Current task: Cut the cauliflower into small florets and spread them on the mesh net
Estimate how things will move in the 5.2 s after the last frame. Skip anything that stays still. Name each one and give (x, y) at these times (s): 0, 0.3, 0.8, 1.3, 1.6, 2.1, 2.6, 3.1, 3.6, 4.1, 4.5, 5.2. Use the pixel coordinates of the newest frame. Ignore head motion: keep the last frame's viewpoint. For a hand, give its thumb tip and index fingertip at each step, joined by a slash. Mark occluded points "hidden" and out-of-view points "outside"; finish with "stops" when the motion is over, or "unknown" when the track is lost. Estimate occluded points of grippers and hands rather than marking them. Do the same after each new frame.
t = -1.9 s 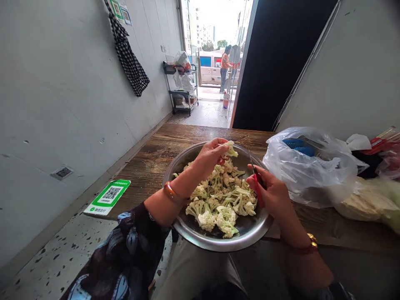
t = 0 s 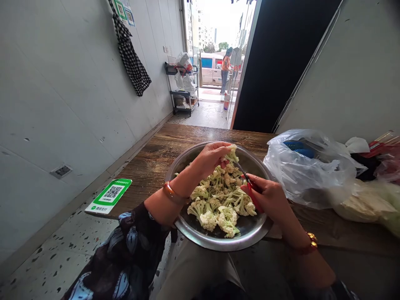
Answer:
red-handled scissors: (249, 183) (254, 181) (268, 173) (272, 172) (273, 172) (256, 177) (276, 171) (277, 170) stops
cauliflower floret: (232, 154) (234, 153) (251, 169) (250, 171) (241, 168) hidden hidden hidden hidden hidden hidden hidden
small cauliflower piece: hidden hidden hidden (262, 167) (264, 167) (249, 171) (223, 152) hidden hidden hidden hidden hidden
cauliflower floret: hidden hidden hidden hidden hidden hidden hidden hidden (246, 178) (241, 165) (235, 163) hidden
left hand: (237, 150)/(238, 152) (235, 150)/(236, 150) (253, 169)/(252, 165) (250, 175)/(255, 167) (240, 167)/(247, 164) (257, 175)/(255, 175) (225, 155)/(226, 150) (242, 181)/(249, 182) (241, 171)/(244, 174) (236, 160)/(235, 160) (232, 160)/(236, 159) (237, 173)/(242, 168)
right hand: (241, 186)/(240, 176) (245, 182)/(244, 174) (250, 178)/(259, 168) (256, 176)/(263, 166) (260, 174)/(265, 165) (248, 183)/(248, 167) (263, 172)/(266, 163) (265, 172)/(267, 163) stops

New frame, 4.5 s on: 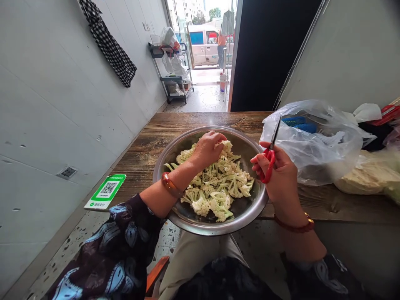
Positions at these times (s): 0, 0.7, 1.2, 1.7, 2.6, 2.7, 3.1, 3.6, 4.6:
cauliflower floret: hidden (241, 183) (242, 179) (231, 148) hidden hidden hidden hidden hidden
cauliflower floret: hidden hidden hidden hidden hidden hidden hidden (238, 167) (229, 148)
left hand: (222, 145)/(227, 144) (229, 158)/(234, 152) (238, 178)/(244, 174) (227, 149)/(230, 147) (229, 168)/(227, 174) (229, 166)/(231, 172) (234, 167)/(236, 167) (232, 167)/(233, 168) (231, 145)/(236, 143)

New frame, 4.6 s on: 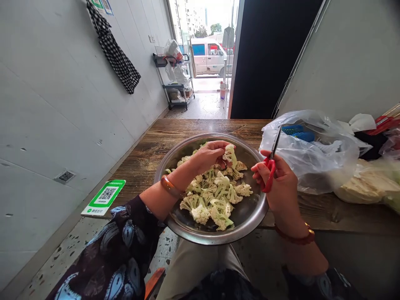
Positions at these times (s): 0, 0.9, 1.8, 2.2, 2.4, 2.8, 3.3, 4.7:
left hand: (232, 153)/(237, 150) (231, 180)/(234, 183) (220, 181)/(233, 184) (233, 207)/(244, 206) (233, 199)/(240, 203) (230, 202)/(230, 206) (241, 179)/(243, 181) (205, 131)/(211, 132)

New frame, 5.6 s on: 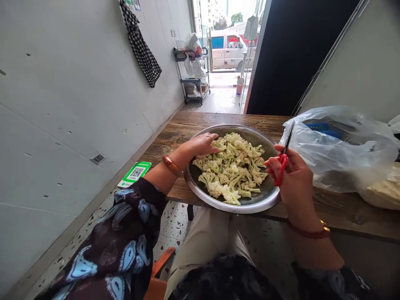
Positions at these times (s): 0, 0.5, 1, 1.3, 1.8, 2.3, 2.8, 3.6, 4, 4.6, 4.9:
cauliflower floret: hidden hidden hidden hidden hidden (209, 157) (236, 152) (239, 145) (242, 147) hidden hidden
left hand: (217, 151)/(217, 136) (231, 144)/(226, 139) unknown

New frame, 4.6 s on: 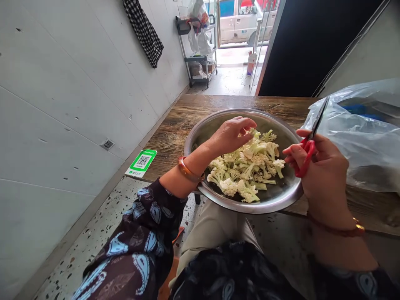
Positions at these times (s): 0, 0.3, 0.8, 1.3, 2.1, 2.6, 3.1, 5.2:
red-handled scissors: (309, 142) (307, 142) (303, 142) (302, 142) (300, 142) (299, 141) (300, 141) hidden
cauliflower floret: hidden hidden hidden (243, 148) (246, 129) (242, 127) (243, 129) hidden
left hand: (250, 134)/(254, 130) (237, 129)/(236, 131) (222, 150)/(230, 150) (241, 141)/(237, 145) (240, 135)/(239, 128) (236, 132)/(234, 126) (243, 129)/(240, 126) (226, 137)/(226, 133)
right hand: (289, 145)/(295, 132) (286, 145)/(294, 133) (283, 145)/(290, 133) stops

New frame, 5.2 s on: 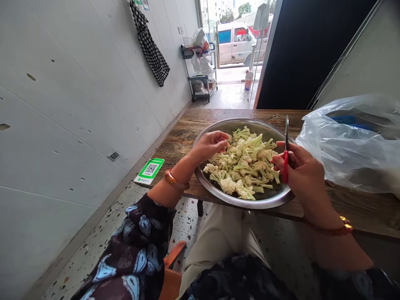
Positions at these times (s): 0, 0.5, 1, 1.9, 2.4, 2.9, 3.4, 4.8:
red-handled scissors: hidden (286, 151) (287, 151) (288, 152) (288, 153) (289, 152) (290, 151) (294, 149)
cauliflower floret: (245, 192) (246, 189) (238, 146) hidden hidden hidden hidden hidden
cauliflower floret: (228, 186) (228, 186) (228, 186) (237, 161) hidden hidden hidden hidden
cauliflower floret: hidden hidden (247, 189) (247, 189) (247, 189) (250, 188) (246, 147) hidden
left hand: (230, 145)/(230, 142) (233, 189)/(251, 192) (239, 151)/(238, 149) (237, 165)/(236, 163) (233, 146)/(233, 135) (245, 189)/(255, 192) (245, 149)/(245, 146) (239, 180)/(237, 182)

